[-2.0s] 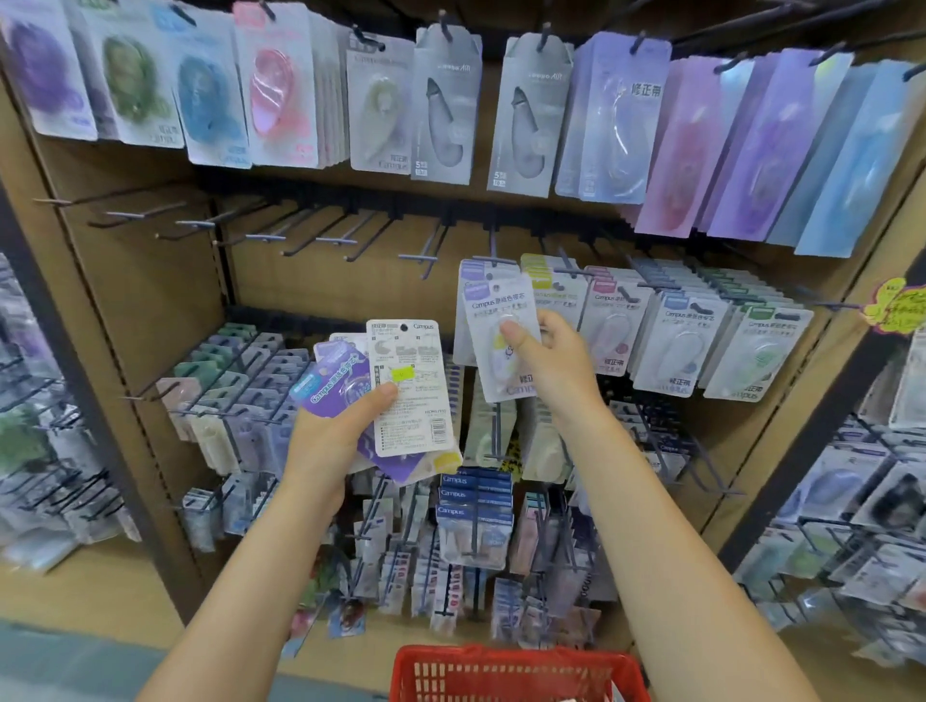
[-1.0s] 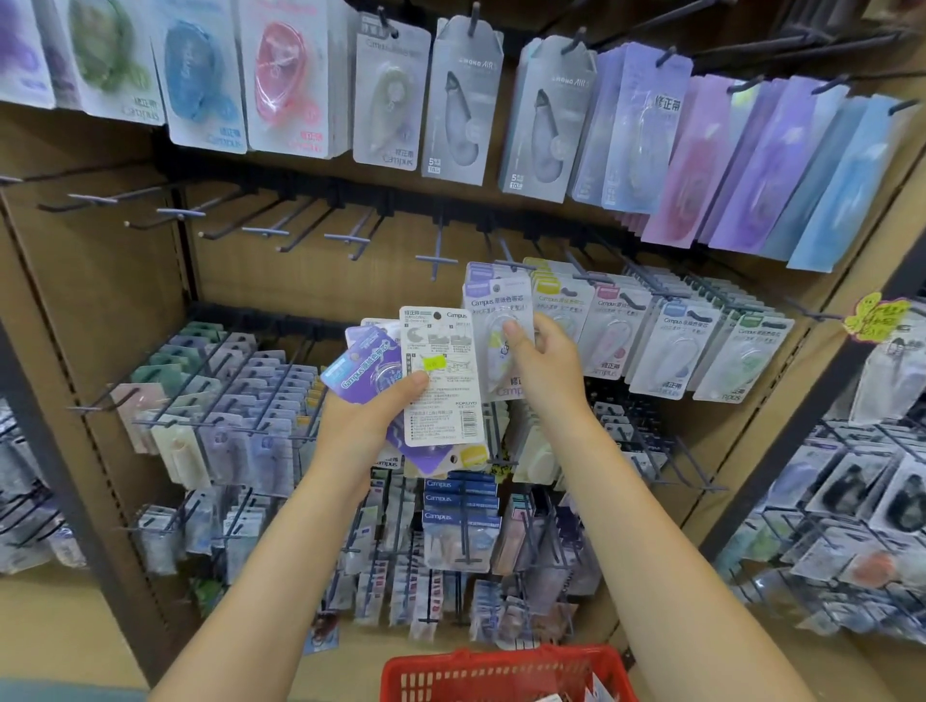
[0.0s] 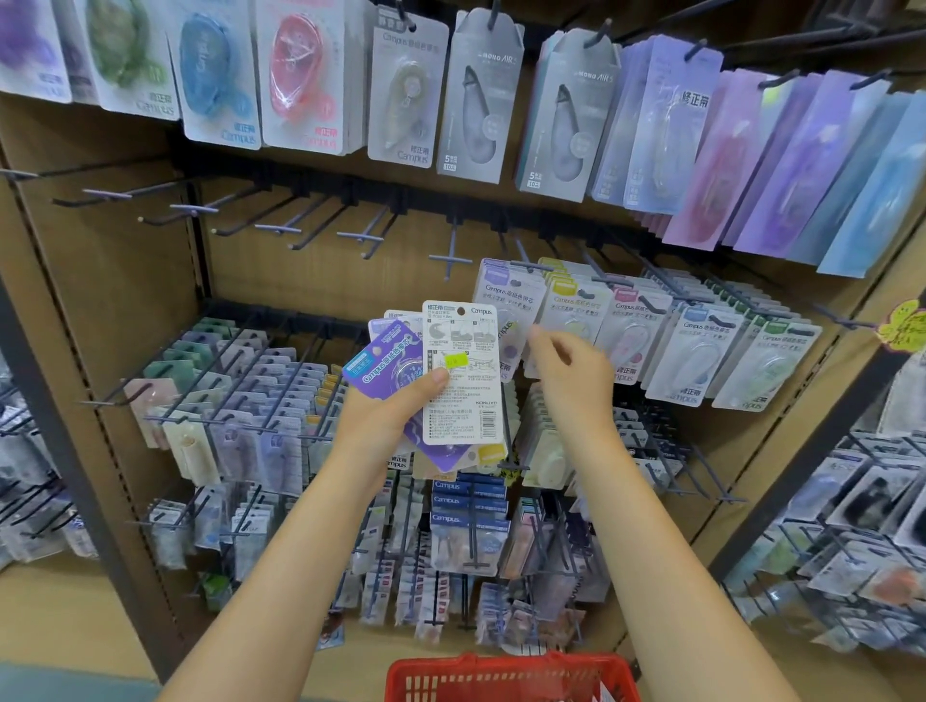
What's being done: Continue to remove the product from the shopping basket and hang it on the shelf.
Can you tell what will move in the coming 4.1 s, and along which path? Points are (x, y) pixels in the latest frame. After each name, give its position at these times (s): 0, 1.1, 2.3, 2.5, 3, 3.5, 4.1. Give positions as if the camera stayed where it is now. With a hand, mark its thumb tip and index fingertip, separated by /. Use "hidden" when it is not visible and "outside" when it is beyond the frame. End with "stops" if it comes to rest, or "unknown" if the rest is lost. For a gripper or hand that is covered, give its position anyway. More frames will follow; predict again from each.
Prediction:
white correction tape pack with lilac label: (462, 372) (561, 393) (521, 330) (507, 316) (513, 303) stops
white correction tape pack with yellow label: (489, 453) (586, 473) (507, 439) (494, 425) (520, 411) (601, 393) (623, 374)
dark purple correction tape pack: (396, 373) (511, 416) (444, 408) (434, 399) (454, 412) (499, 428) (529, 402)
white correction tape pack with lilac label: hidden hidden (443, 337) (436, 333) (463, 344) (511, 361) (534, 341)
left hand: (445, 378)/(431, 355) (540, 395)/(525, 371) (459, 378)/(445, 367) (451, 374)/(437, 361) (473, 392)/(465, 369) (517, 410)/(509, 393) (571, 394)/(540, 367)
right hand: (532, 325)/(519, 349) (563, 385)/(574, 354) (520, 326)/(526, 355) (497, 315)/(504, 360) (507, 382)/(483, 398) (602, 386)/(599, 365) (640, 373)/(651, 356)

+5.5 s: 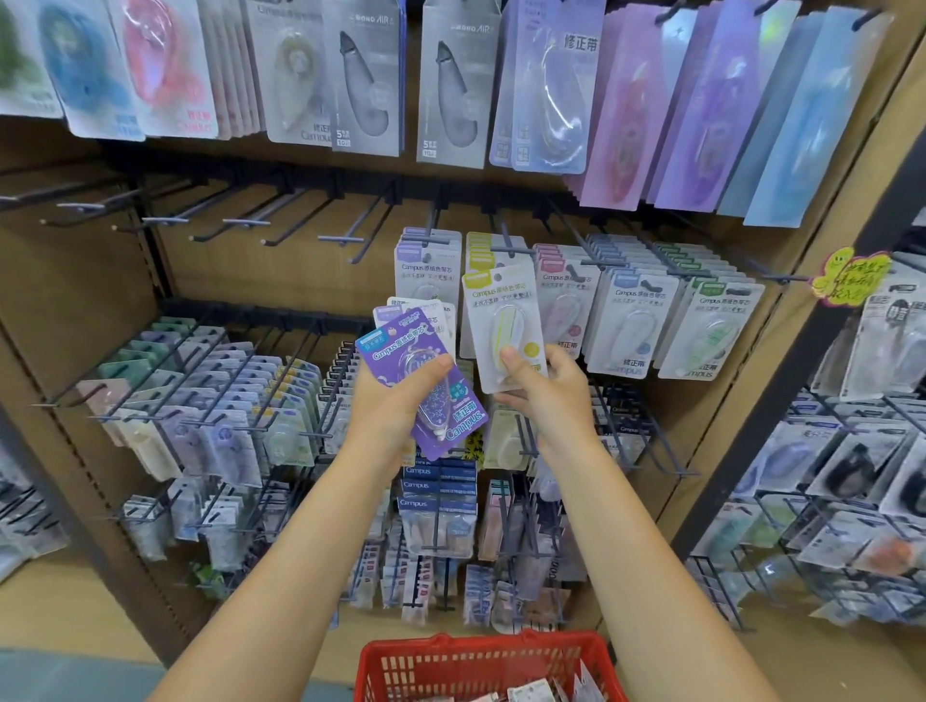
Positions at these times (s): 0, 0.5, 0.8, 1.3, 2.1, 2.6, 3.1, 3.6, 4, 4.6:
white correction tape pack with yellow label: (505, 327) (498, 307) (496, 294) stops
dark purple correction tape pack: (421, 382) (425, 378) (426, 384) (487, 368) (370, 314) (362, 290) stops
white correction tape pack with lilac label: (422, 313) (433, 316) (438, 326) (436, 377) (287, 378) (303, 381) (432, 367) (432, 313) (429, 305) (424, 302)
white correction tape pack with blue label: hidden hidden hidden hidden (300, 305) (260, 353) (356, 387) (359, 366) (363, 360) (453, 360)
left hand: (447, 358)/(424, 343) (451, 361)/(432, 344) (449, 369)/(436, 354) (478, 374)/(456, 349) (285, 367)/(285, 346) (304, 383)/(295, 348) (356, 385)/(352, 357) (360, 363)/(355, 334) (363, 357)/(345, 336) (424, 354)/(393, 312)
right hand: (506, 349)/(513, 352) (491, 320)/(495, 327) (499, 348)/(507, 375) (494, 373)/(499, 375) (365, 324)/(369, 314) (362, 348)/(377, 373) (439, 357)/(435, 363) (437, 296)/(433, 300) (426, 288)/(443, 315) (464, 360)/(451, 349)

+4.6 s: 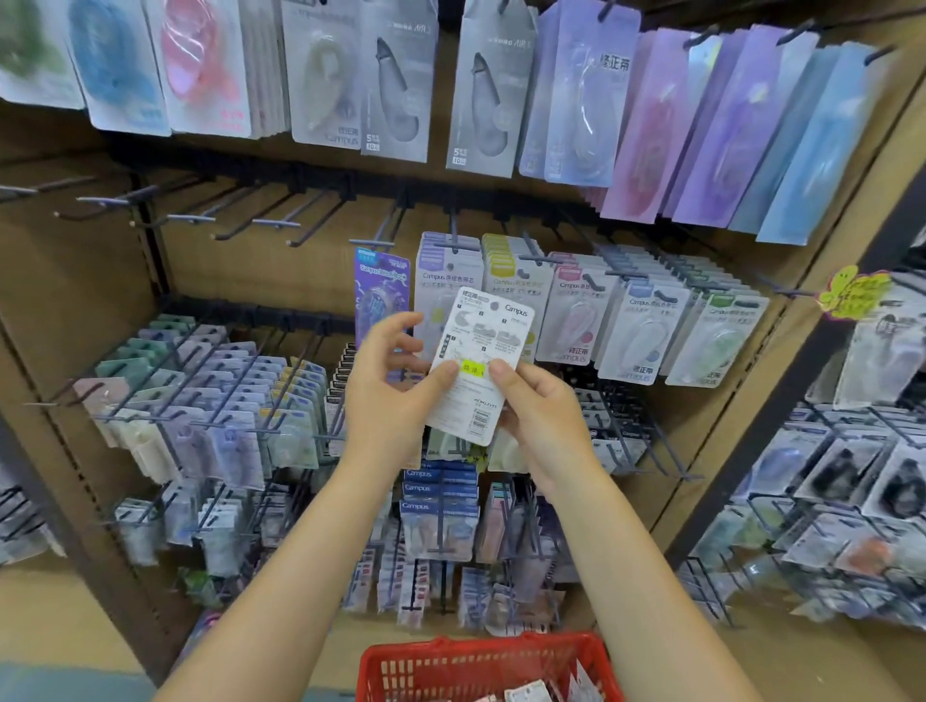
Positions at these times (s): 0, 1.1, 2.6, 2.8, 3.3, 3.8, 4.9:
white correction tape pack with blue label: (479, 365) (524, 351) (641, 328) stops
left hand: (452, 359)/(424, 317) (509, 368)/(512, 362) (654, 356)/(642, 301) (646, 342)/(630, 289) (615, 468)/(595, 441) outside outside
right hand: (491, 365)/(477, 354) (552, 360)/(536, 369) (673, 351)/(696, 312) (655, 343)/(671, 303) (683, 464)/(664, 453) outside outside

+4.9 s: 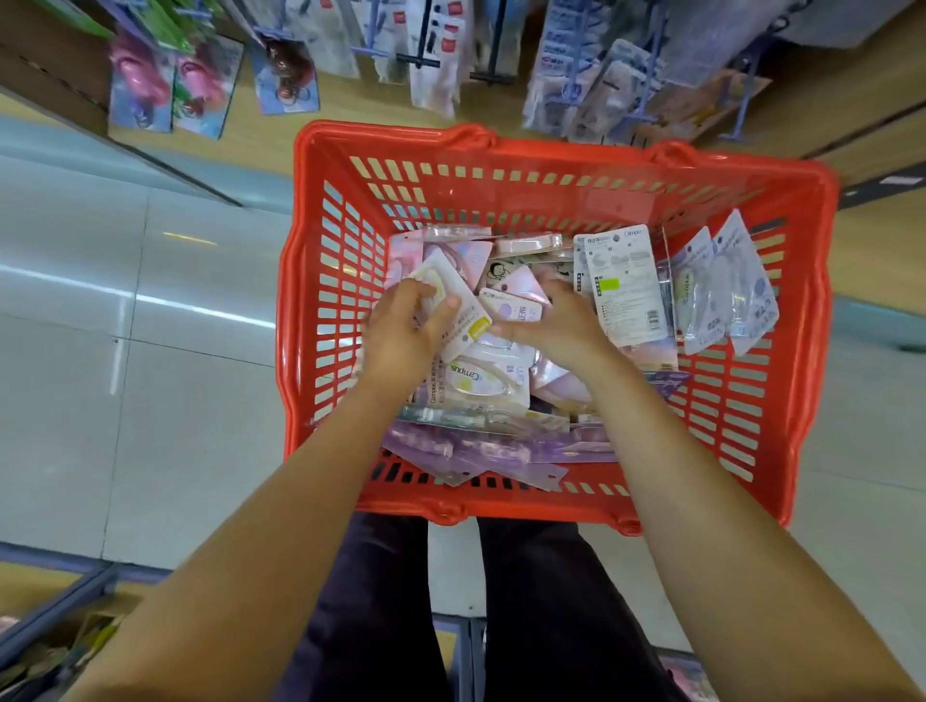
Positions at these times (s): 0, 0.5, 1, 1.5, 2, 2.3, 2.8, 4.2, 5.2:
white correction tape pack with yellow label: (451, 301) (451, 299) (469, 275) (418, 246) hidden hidden hidden hidden hidden
white correction tape pack with lilac label: (509, 321) (513, 327) (528, 326) (574, 279) hidden hidden hidden hidden hidden
white correction tape pack with lilac label: (480, 378) (480, 378) (582, 279) (758, 240) hidden hidden hidden hidden hidden
pink correction tape pack: (530, 294) (549, 328) (625, 330) (736, 331) hidden hidden hidden hidden hidden
left hand: (457, 297)/(433, 298) (479, 324)/(434, 262) (491, 311)/(457, 262) (491, 327)/(452, 256) unknown
right hand: (489, 324)/(528, 275) (496, 343)/(529, 281) (573, 319)/(606, 273) (679, 315)/(716, 242) unknown

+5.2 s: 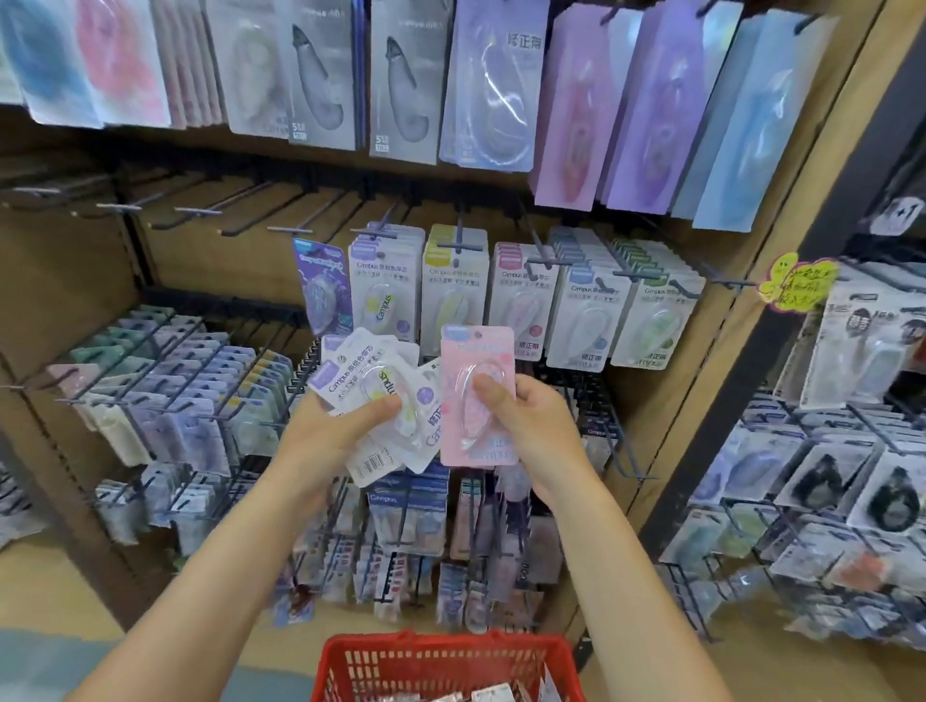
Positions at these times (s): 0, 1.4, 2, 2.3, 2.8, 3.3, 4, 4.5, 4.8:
white correction tape pack with lilac label: (342, 355) (35, 302) (27, 297) (70, 292) (156, 310) (212, 336) (201, 321) (282, 364) (293, 362)
white correction tape pack with lilac label: (379, 391) outside outside outside outside (163, 290) (183, 244) stops
white correction tape pack with lilac label: (376, 457) (129, 343) (118, 339) (92, 394) (159, 410) (266, 373) (273, 354) (388, 359) (372, 334)
pink correction tape pack: (477, 395) (260, 284) (258, 260) stops
left hand: (396, 402)/(382, 371) (94, 345)/(85, 315) (62, 336)/(101, 312) (107, 343)/(128, 313) (193, 371)/(200, 332) (249, 361)/(246, 331) (243, 344)/(249, 316) (285, 342)/(299, 327) (305, 343)/(300, 324)
right hand: (478, 375)/(471, 384) (228, 277)/(235, 288) (232, 298)/(225, 306) (135, 359)/(178, 324) (191, 361)/(248, 358) (375, 344)/(381, 333) (382, 333)/(401, 368) (388, 358)/(391, 343) (380, 336)/(389, 330)

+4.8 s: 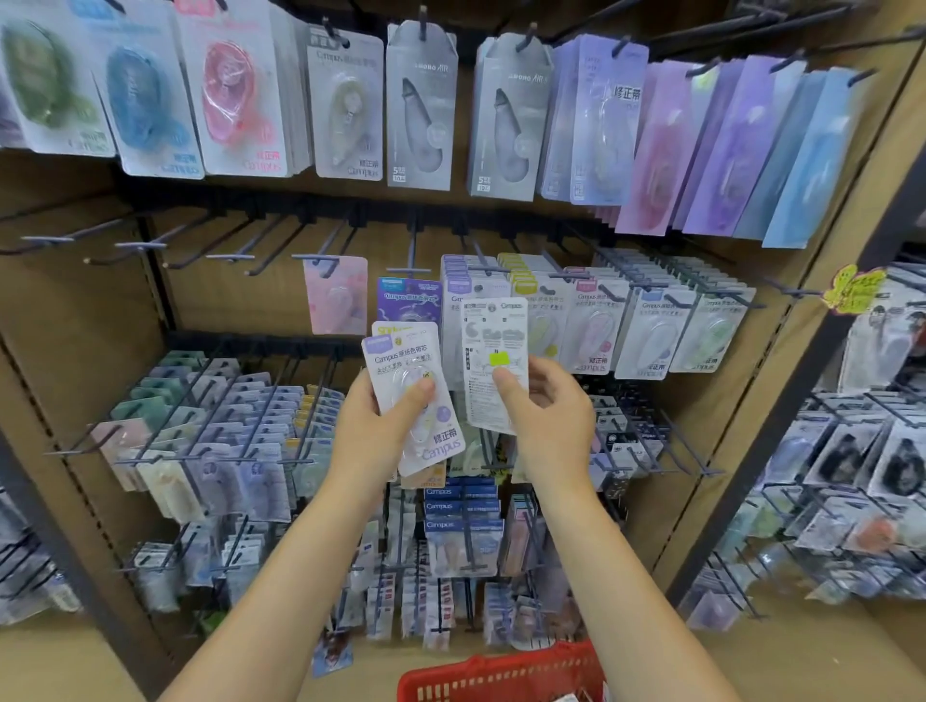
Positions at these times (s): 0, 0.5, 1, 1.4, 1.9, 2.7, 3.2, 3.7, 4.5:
white correction tape pack with yellow label: hidden hidden (418, 333) (436, 358) (427, 342) (520, 384) (544, 459) (545, 386) (545, 332)
white correction tape pack with lilac label: (414, 398) (423, 399) (414, 409) (405, 396) (403, 404) (420, 400) (522, 384) (494, 396) (483, 372)
white correction tape pack with lilac label: (495, 365) (463, 379) (496, 376) (483, 339) (487, 300) stops
left hand: (426, 379)/(415, 360) (454, 386)/(440, 351) (449, 384)/(431, 355) (414, 364)/(422, 354) (410, 379)/(409, 365) (429, 377)/(428, 366) (557, 443)/(541, 393) (526, 385)/(511, 361) (490, 371)/(482, 349)
right hand: (503, 366)/(507, 359) (472, 381)/(468, 363) (491, 373)/(498, 369) (484, 334)/(488, 333) (467, 346)/(475, 375) (546, 391)/(540, 387) (540, 403)/(570, 407) (555, 379)/(551, 382) (564, 330)/(586, 345)

